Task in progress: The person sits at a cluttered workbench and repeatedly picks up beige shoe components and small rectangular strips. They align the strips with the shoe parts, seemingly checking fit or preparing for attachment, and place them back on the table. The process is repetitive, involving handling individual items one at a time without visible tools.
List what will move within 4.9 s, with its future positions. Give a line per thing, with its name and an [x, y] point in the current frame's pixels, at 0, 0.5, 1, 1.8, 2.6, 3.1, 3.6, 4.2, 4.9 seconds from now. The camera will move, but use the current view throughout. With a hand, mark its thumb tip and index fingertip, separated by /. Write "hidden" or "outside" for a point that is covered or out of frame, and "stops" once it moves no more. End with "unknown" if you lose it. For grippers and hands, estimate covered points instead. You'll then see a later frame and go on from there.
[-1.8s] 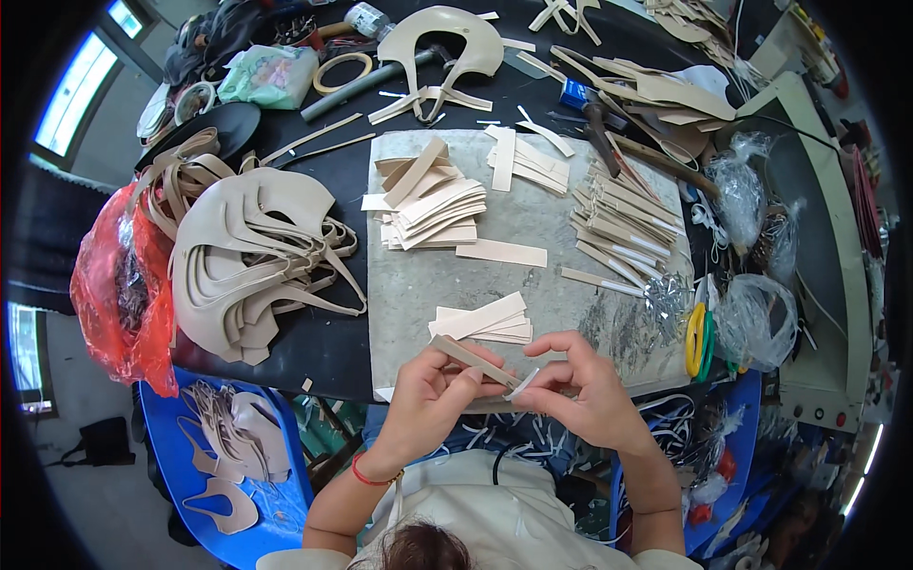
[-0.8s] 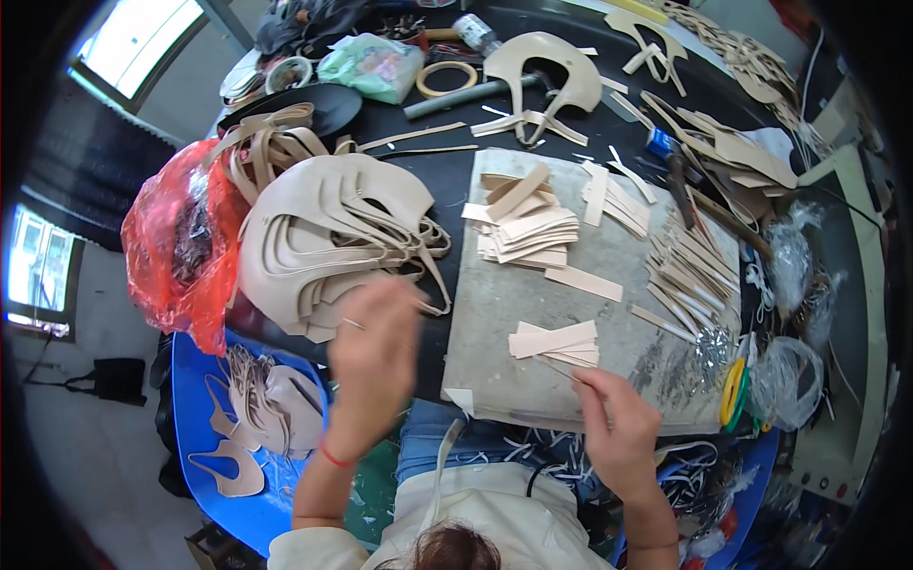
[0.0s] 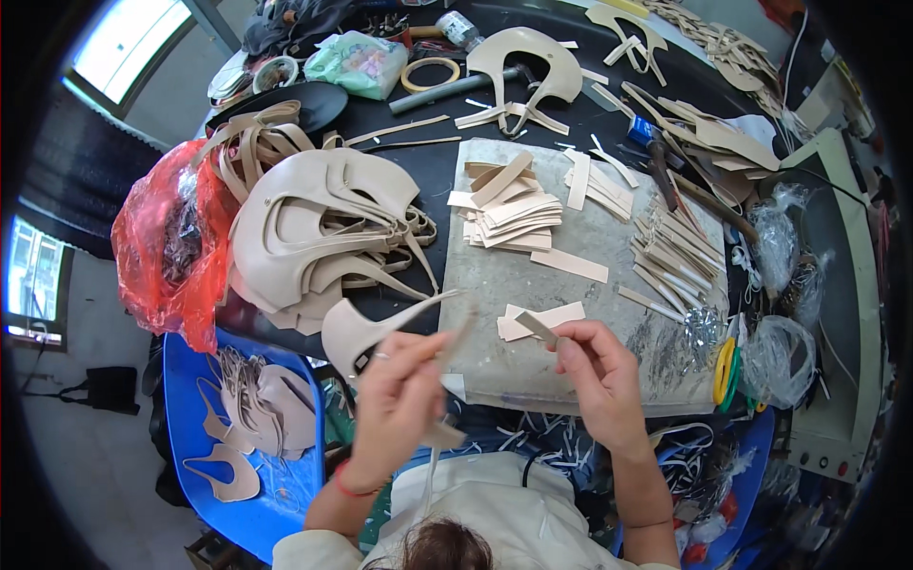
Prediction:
narrow beige strip: [541, 331] [488, 353] [499, 378] [519, 389] [556, 325] [559, 324] [549, 392] [439, 408] [410, 278]
beige U-shaped shoe upper: [364, 335] [398, 337] [411, 352] [422, 365] [452, 364] [445, 369] [455, 373] [319, 352] [288, 234]
narrow beige strip: [652, 305] [652, 305] [652, 305] [652, 305] [652, 305] [652, 305] [652, 305] [652, 305] [560, 333]
wide pale rectangular strip: [546, 319] [546, 319] [546, 319] [546, 319] [558, 316] [559, 319] hidden hidden [406, 274]
left hand: [431, 364]/[442, 327] [488, 371]/[494, 333] [479, 377]/[479, 346] [493, 391]/[501, 378] [537, 338]/[529, 326] [541, 338]/[532, 323] [532, 406]/[530, 365] [391, 421]/[375, 408] [491, 358]/[500, 338]
right hand: [561, 347]/[550, 334] [515, 364]/[509, 347] [514, 391]/[511, 378] [521, 394]/[524, 372] [592, 317]/[596, 302] [605, 312]/[617, 293] [561, 401]/[562, 388] [624, 353]/[623, 338] [602, 350]/[604, 337]

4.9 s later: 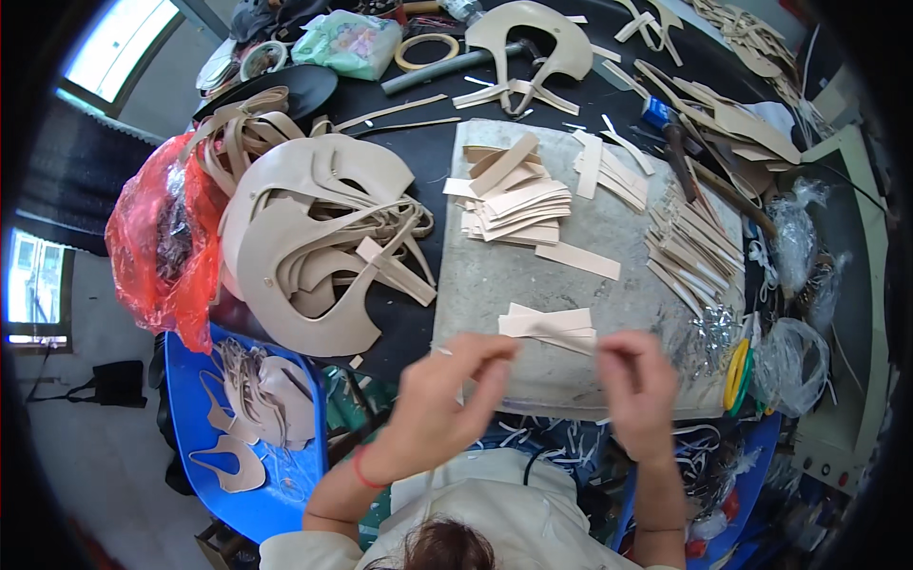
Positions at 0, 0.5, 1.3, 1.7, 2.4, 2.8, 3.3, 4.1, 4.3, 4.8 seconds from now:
narrow beige strip: [399, 275] [399, 275] [399, 275] [399, 275] [399, 275] [399, 275] [390, 317] hidden hidden hidden
beige U-shaped shoe upper: [271, 235] [271, 235] [271, 235] [271, 235] [271, 235] [271, 235] [306, 329] [317, 221] [321, 222] [329, 218]
narrow beige strip: [564, 338] [541, 380] [568, 359] [581, 365] [562, 360] [527, 340] [557, 350] [350, 301] [382, 344] [354, 375]
wide pale rectangular strip: [395, 271] [395, 271] [395, 271] [395, 271] [395, 271] [395, 271] [385, 312] [334, 357] [355, 355] [378, 344]
left hand: [487, 364]/[497, 343] [537, 389]/[542, 376] [525, 359]/[542, 356] [545, 360]/[563, 356] [547, 360]/[565, 352] [506, 351]/[510, 339] [288, 283]/[296, 250] [378, 395]/[350, 348] [384, 385]/[376, 341] [392, 387]/[386, 347]
right hand: [609, 353]/[612, 341] [562, 398]/[561, 373] [694, 362]/[700, 348] [694, 365]/[699, 352] [581, 393]/[590, 371] [564, 376]/[569, 344] [580, 367]/[572, 350] [392, 317]/[380, 312] [435, 352]/[419, 329] [415, 371]/[413, 362]

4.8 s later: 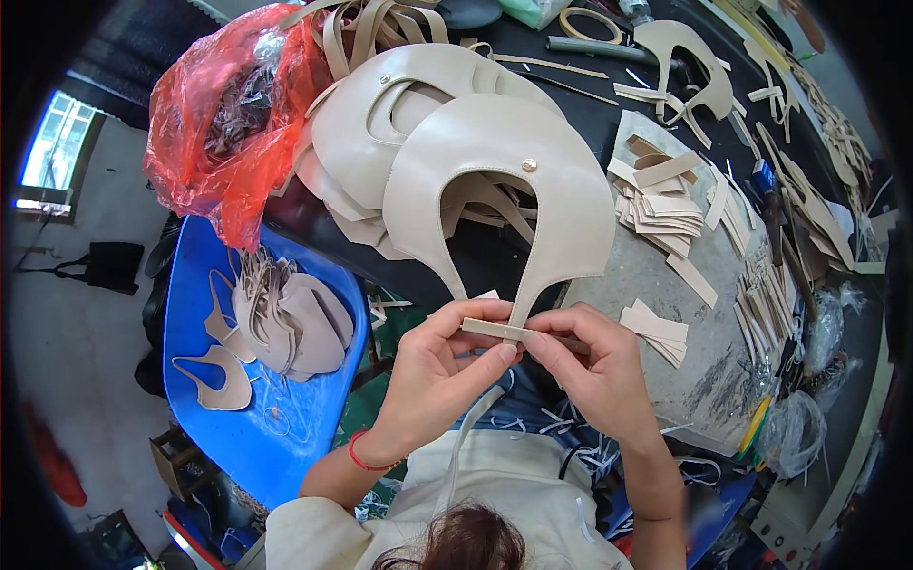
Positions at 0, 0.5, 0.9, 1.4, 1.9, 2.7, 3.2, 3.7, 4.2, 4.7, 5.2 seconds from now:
beige U-shaped shoe upper: [499, 142] [505, 148] [511, 148] [515, 149] [553, 156] [618, 189] [612, 184] [629, 189] [750, 76] [694, 50] [688, 51]
narrow beige strip: [502, 331] [518, 337] [557, 344] [548, 338] [592, 346] [646, 359] [646, 346] [642, 373] [768, 288] [703, 133] [761, 152]
wide pale rectangular strip: [485, 298] [485, 313] [473, 315] [478, 314] [503, 319] [527, 343] [525, 345] hidden hidden hidden [728, 113]
wide pale rectangular strip: [655, 325] [655, 325] [655, 325] [655, 325] [655, 325] [655, 325] [641, 349] [637, 369] [757, 288] [700, 130] [760, 149]
left hand: [510, 351]/[505, 305] [492, 331]/[495, 316] [508, 347]/[513, 325] [519, 346]/[522, 332] [544, 356]/[547, 340] [614, 359]/[613, 335] [618, 342]/[616, 314] [593, 349]/[603, 330] [701, 248]/[711, 225] [697, 103]/[687, 88] [658, 362]/[681, 346]
right hand: [535, 339]/[532, 330] [534, 347]/[528, 337] [548, 353]/[563, 327] [551, 350]/[555, 327] [609, 355]/[622, 316] [662, 366]/[662, 359] [655, 360]/[664, 363] [621, 387]/[622, 366] [696, 366]/[713, 320] [753, 372]/[761, 362] [772, 325]/[776, 323]

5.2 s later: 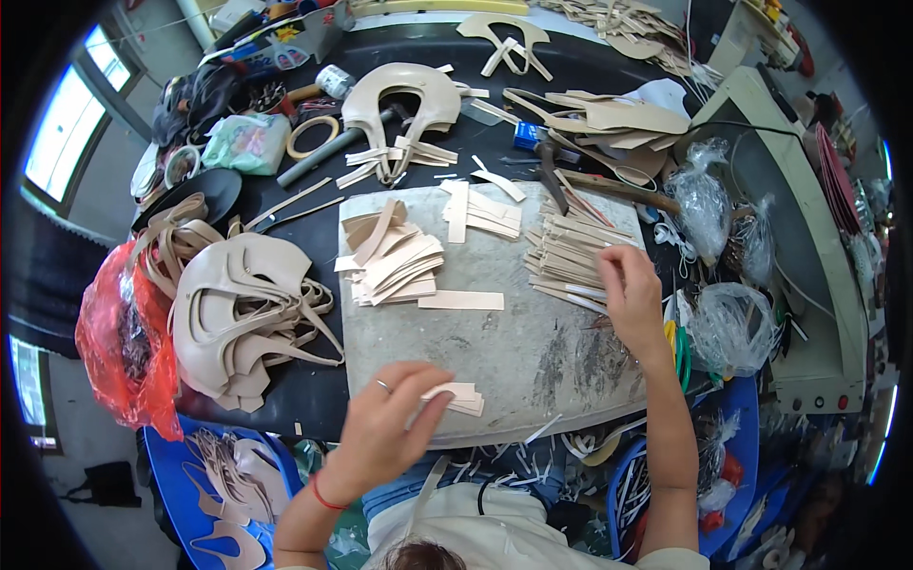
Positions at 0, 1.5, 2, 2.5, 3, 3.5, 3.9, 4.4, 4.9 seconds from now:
narrow beige strip: hidden hidden hidden [282, 370] [416, 420] [417, 416] [430, 427] [405, 385] [426, 393]
wide pale rectangular strip: [474, 93] [457, 89] [491, 61] [433, 336] stops
wide pale rectangular strip: hidden hidden [501, 50] [451, 363] stops
left hand: [443, 397]/[447, 375] [385, 116]/[375, 137] [374, 98]/[373, 121] [233, 352]/[277, 348] [428, 417]/[436, 406] [440, 424]/[449, 410] [448, 429]/[451, 415] [397, 387]/[411, 379] [422, 397]/[424, 387]
right hand: [604, 267]/[606, 262] [473, 88]/[467, 79] [516, 66]/[515, 62] [488, 387]/[471, 344] [470, 419]/[460, 405] [465, 429]/[446, 402] [464, 429]/[455, 406] [570, 428]/[561, 405] [594, 340]/[590, 322]

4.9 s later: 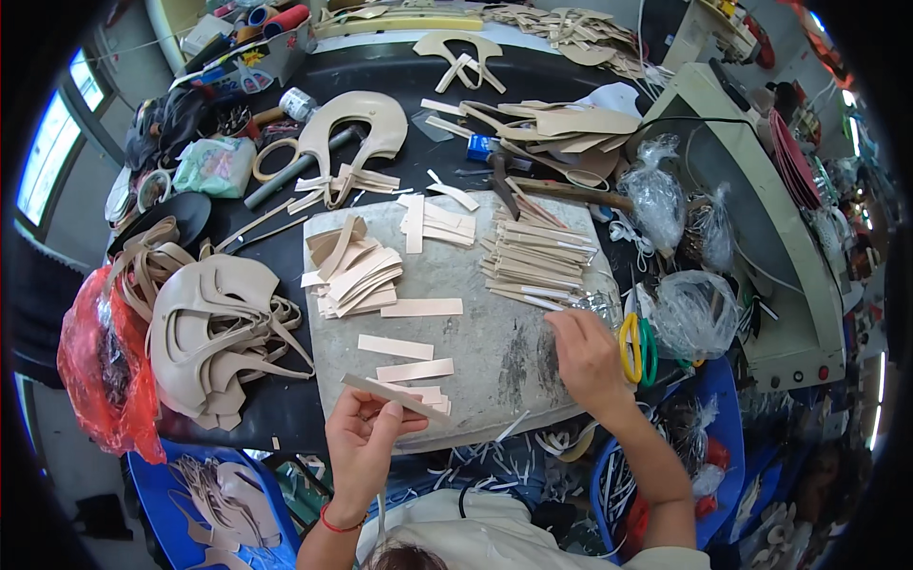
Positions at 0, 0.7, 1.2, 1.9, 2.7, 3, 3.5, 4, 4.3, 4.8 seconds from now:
narrow beige strip: [395, 398] [400, 389] [389, 391] [384, 392] [389, 399] [376, 392] [338, 412] [346, 429] [364, 442] [380, 436]
beige U-shaped shoe upper: [203, 296] [203, 296] [203, 296] [203, 296] [249, 424] [283, 418] [284, 416] [290, 417] [296, 435] [299, 438]
left hand: [392, 402]/[392, 392] [402, 398]/[400, 390] [413, 413]/[395, 386] [231, 384]/[222, 361] [247, 429]/[244, 405] [331, 427]/[329, 397] [346, 429]/[342, 398] [335, 432]/[337, 412] [351, 446]/[353, 423] [354, 449]/[361, 433]
right hand: [555, 337]/[549, 320] [445, 412]/[440, 389] [438, 424]/[440, 412] [410, 401]/[395, 386] [426, 406]/[413, 396] [410, 404]/[393, 390] [363, 418]/[355, 404] [363, 438]/[358, 428] [372, 447]/[364, 435] [384, 445]/[386, 422]

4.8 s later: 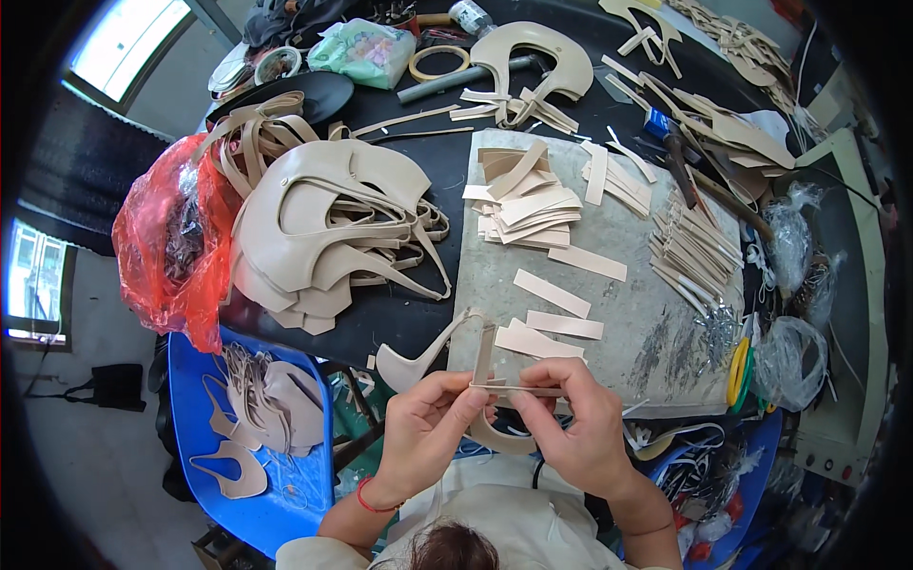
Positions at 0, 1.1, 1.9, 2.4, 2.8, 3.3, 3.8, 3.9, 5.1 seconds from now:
narrow beige strip: [516, 388] [556, 395] [554, 358] [527, 410] [361, 373] [396, 277] stops
beige U-shaped shoe upper: [414, 368] [437, 364] [436, 365] [435, 380] [231, 294] [296, 198] [284, 205] stops
wide pale rectangular strip: [539, 343] [539, 343] [552, 352] [480, 364] [363, 377] [396, 272] stops
narrow beige strip: hidden hidden hidden hidden hidden [668, 289] [665, 278] [619, 319] [560, 366]
left hand: [479, 395]/[488, 377] [532, 395]/[527, 375] [524, 360]/[524, 333] [500, 415]/[509, 387] [273, 377]/[261, 324] [377, 278]/[387, 248] [569, 385]/[588, 365] [588, 382]/[595, 360] [564, 379]/[568, 369]
right hand: [518, 399]/[530, 375] [591, 394]/[593, 374] [597, 358]/[612, 340] [522, 426]/[534, 414] [632, 321]/[636, 304] [684, 295]/[685, 283] [676, 299]/[680, 287] [644, 334]/[647, 318] [584, 380]/[592, 362]

